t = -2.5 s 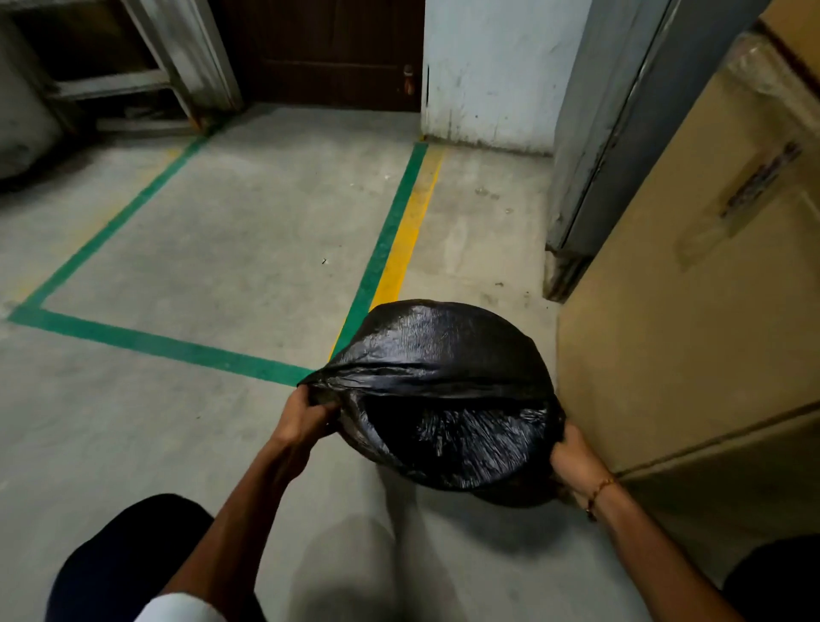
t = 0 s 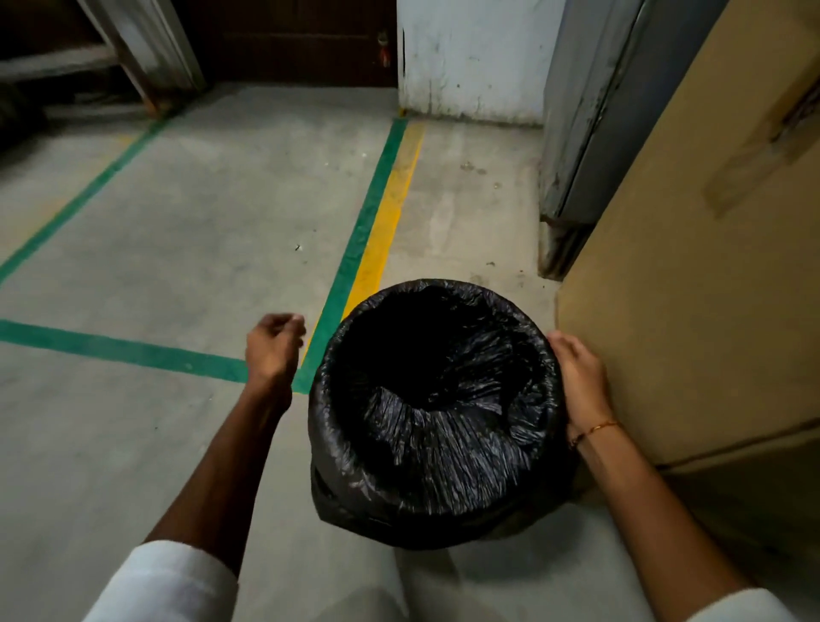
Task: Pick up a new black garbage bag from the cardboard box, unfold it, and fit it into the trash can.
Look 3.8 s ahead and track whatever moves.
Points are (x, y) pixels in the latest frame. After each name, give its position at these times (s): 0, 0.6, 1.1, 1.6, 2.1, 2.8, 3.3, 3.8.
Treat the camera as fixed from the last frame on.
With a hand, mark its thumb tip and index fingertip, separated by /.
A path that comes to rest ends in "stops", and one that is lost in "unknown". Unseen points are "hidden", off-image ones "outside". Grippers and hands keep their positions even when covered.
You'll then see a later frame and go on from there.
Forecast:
left hand: (300, 315)/(304, 318) (413, 474)/(400, 494) (426, 410)/(420, 407) (417, 434)/(405, 424) (347, 338)/(319, 311) (348, 472)/(364, 474) (341, 454)/(322, 432) (362, 353)/(344, 325)
right hand: (545, 334)/(537, 334) (465, 457)/(467, 431) (454, 431)/(440, 407) (453, 450)/(468, 422) (518, 318)/(530, 277) (539, 362)/(535, 355) (544, 360)/(558, 347) (533, 355)/(545, 321)

